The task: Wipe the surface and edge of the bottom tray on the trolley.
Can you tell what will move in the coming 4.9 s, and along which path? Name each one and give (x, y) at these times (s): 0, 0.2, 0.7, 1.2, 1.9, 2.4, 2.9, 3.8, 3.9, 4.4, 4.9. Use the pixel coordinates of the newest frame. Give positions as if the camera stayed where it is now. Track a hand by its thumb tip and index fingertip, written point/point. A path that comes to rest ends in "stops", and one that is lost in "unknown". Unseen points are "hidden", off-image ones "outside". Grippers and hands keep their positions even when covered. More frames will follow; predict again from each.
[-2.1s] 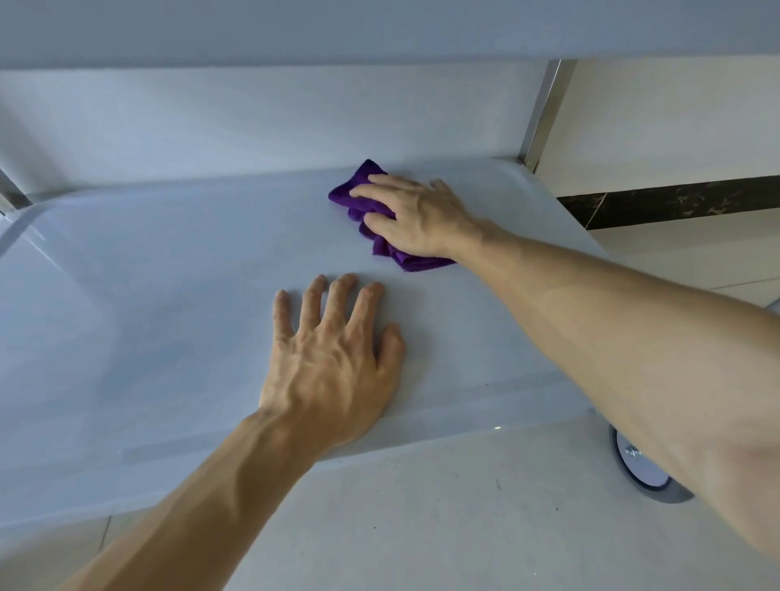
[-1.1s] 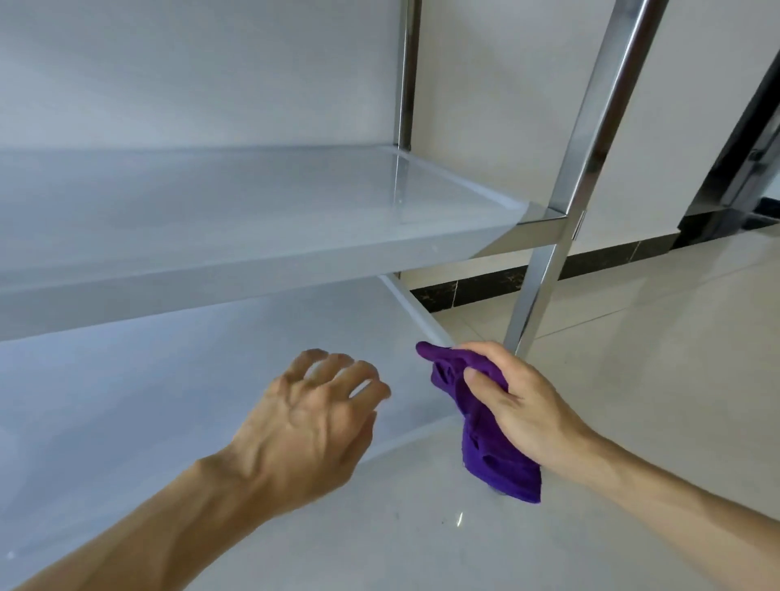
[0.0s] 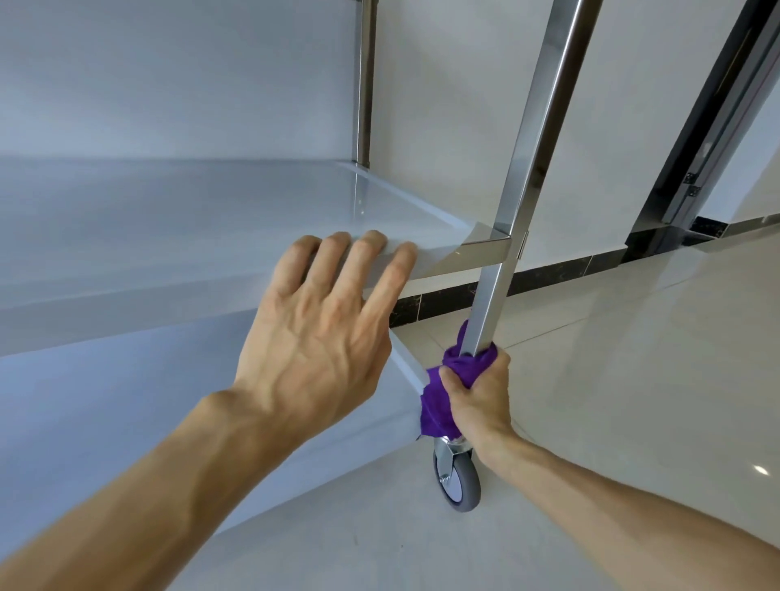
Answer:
purple cleaning cloth: (451, 384) (458, 364) (458, 372) (536, 267) (507, 196) (563, 257) hidden hidden hidden hidden hidden
three-tier steel trolley: (195, 238) (195, 238) (195, 238) (195, 238) (195, 238) outside hidden hidden hidden hidden hidden
left hand: (362, 309)/(380, 238) (367, 306)/(383, 237) (366, 304)/(383, 239) (372, 326)/(383, 252) (348, 318)/(376, 263) (360, 492)/(366, 323) unknown
right hand: (440, 367)/(475, 338) (452, 334)/(479, 316) (446, 365)/(475, 332) (536, 232)/(548, 209) (509, 146)/(541, 137) (578, 195)/(606, 170) unknown

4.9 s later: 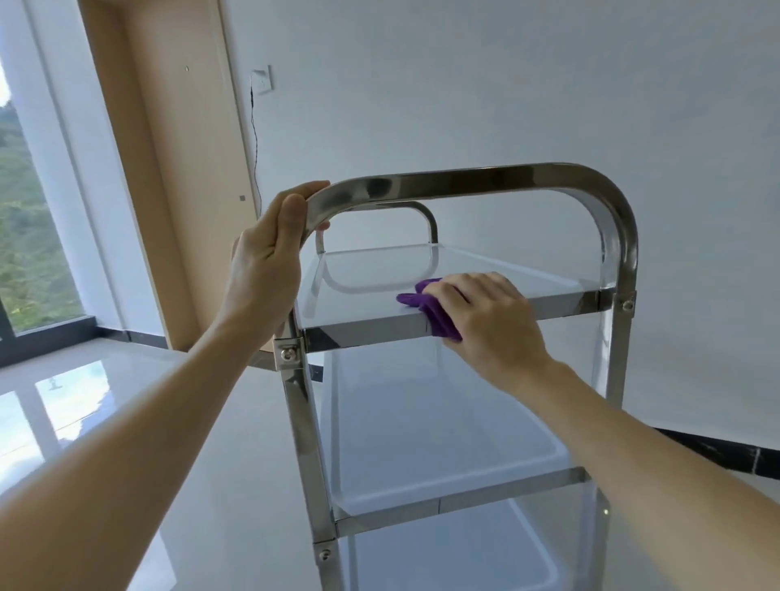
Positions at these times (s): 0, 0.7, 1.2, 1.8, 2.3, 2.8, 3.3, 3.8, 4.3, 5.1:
purple cleaning cloth: (433, 308) (464, 308) (409, 315) (492, 354) (361, 497) (328, 494) (428, 478) (423, 478) (506, 457) outside
three-tier steel trolley: (439, 408) (423, 408) (416, 416) (415, 410) (406, 413) (415, 419) (410, 417) (407, 413) (402, 416) (400, 432)
left hand: (294, 200)/(326, 188) (261, 195)/(296, 186) (273, 197)/(298, 181) (292, 383)/(261, 328) (296, 430)/(253, 369) (298, 450)/(249, 372) (303, 449)/(259, 370) (302, 447)/(250, 372) (315, 470)/(270, 401) (316, 554)/(300, 510)
right hand: (446, 327)/(438, 290) (474, 320)/(473, 285) (424, 322)/(411, 286) (487, 369)/(489, 331) (348, 524)/(354, 479) (336, 529)/(311, 484) (445, 516)/(430, 473) (447, 512)/(423, 462) (532, 500)/(514, 450) outside

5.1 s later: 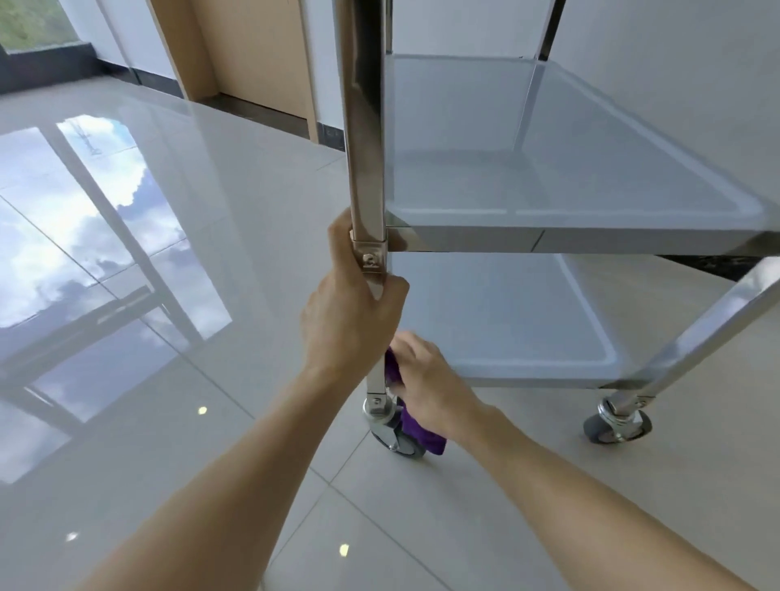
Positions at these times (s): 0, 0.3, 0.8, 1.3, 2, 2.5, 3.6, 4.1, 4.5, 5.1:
purple cleaning cloth: (412, 414) (390, 360) (497, 350) (472, 349) (540, 338) hidden outside outside (648, 233) (637, 204)
three-tier steel trolley: (518, 152) (507, 155) (507, 149) (502, 149) (484, 119) (484, 119) (462, 92) (460, 127) (431, 142) (427, 140)
left hand: (382, 280)/(363, 223) (379, 277)/(353, 219) (369, 275)/(353, 226) (357, 265)/(340, 229) (217, 104)/(176, 49) unknown
right hand: (395, 380)/(387, 339) (400, 374)/(385, 328) (511, 389)/(506, 341) (500, 382)/(482, 320) (528, 338)/(538, 266) unknown

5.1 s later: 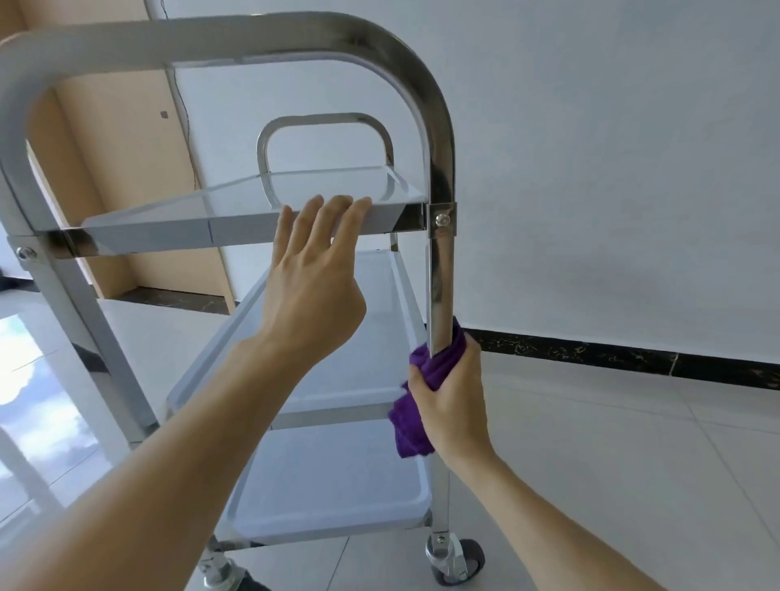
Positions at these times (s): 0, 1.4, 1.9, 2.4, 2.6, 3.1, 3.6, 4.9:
purple cleaning cloth: (422, 390) (398, 490) (391, 457) (295, 223) (294, 233) (292, 233) (251, 231) (294, 238)
three-tier steel trolley: (311, 341) (286, 340) (254, 356) (221, 370) (236, 350) (243, 350) (263, 361) (334, 363)
left hand: (324, 276)/(358, 196) (402, 335)/(403, 326) (285, 380)/(287, 366) (179, 141)/(70, 52) (163, 150)/(81, 30) (139, 153)/(163, 135) (2, 150)/(46, 146) outside
right hand: (408, 367)/(438, 333) (385, 476)/(401, 449) (373, 443)/(386, 411) (279, 220)/(267, 163) (281, 241)/(254, 196) (256, 211)/(277, 202) (249, 224)/(239, 198) (276, 218)/(291, 201)

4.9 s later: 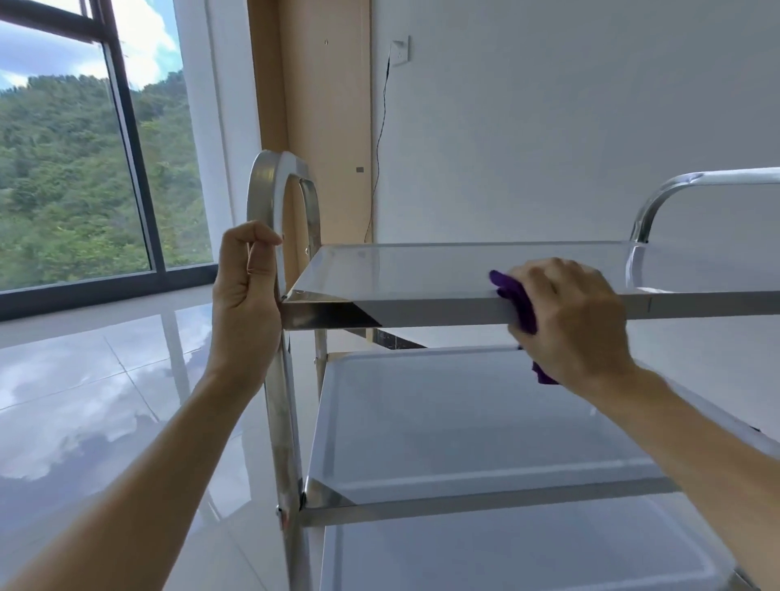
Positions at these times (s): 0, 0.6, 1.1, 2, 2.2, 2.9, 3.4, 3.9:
purple cleaning cloth: (522, 311) (573, 309) (548, 305) (506, 303) (578, 314) (709, 327) outside outside
three-tier steel trolley: (500, 420) (534, 425) (511, 427) (493, 424) (489, 425) (481, 430) (531, 419) (522, 411)
left hand: (262, 238)/(280, 242) (270, 239)/(286, 242) (258, 251)/(256, 203) (466, 313)/(467, 294) (458, 310)/(454, 290) (653, 319)/(634, 276) (671, 341)/(656, 301) (674, 336)/(652, 300)
right hand: (513, 293)/(522, 278) (564, 281)/(568, 277) (546, 289)/(561, 286) (513, 293)/(522, 278) (570, 294)/(579, 280) (698, 318)/(713, 291) outside outside

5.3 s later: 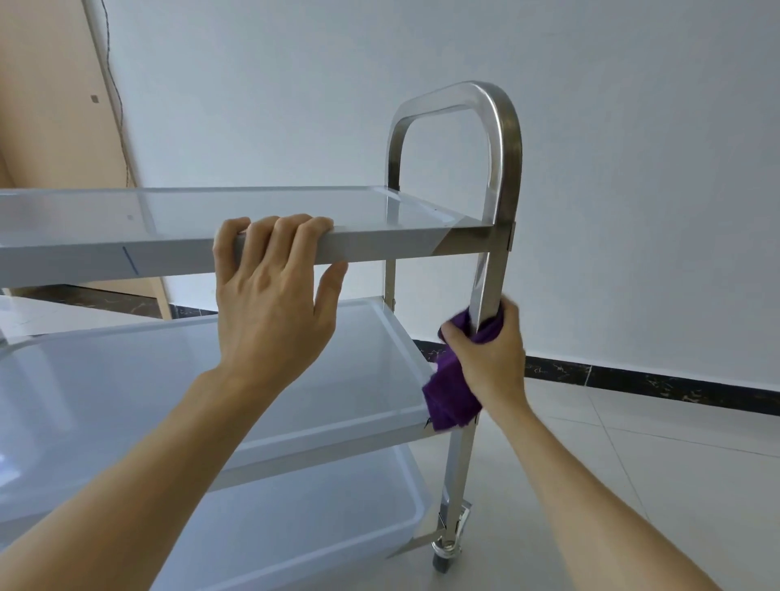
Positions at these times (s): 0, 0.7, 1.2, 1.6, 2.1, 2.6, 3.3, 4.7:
purple cleaning cloth: (457, 372) (447, 424) (452, 422) (443, 451) (444, 452) (426, 503) (434, 499) (350, 414)
three-tier steel trolley: (195, 390) (195, 395) (244, 396) (257, 414) (261, 415) (260, 401) (252, 400) (192, 411)
left hand: (333, 256)/(317, 225) (350, 415)/(369, 388) (369, 436)/(367, 432) (381, 433)/(368, 436) (376, 431)/(362, 435) (370, 430)/(361, 431) (358, 435)/(365, 421) (198, 461)/(230, 423)
right hand: (444, 328)/(478, 300) (439, 379)/(468, 360) (438, 382)/(467, 366) (450, 400)/(470, 389) (433, 434)/(469, 382) (416, 492)/(448, 469) (419, 483)/(447, 444) (344, 422)/(357, 398)

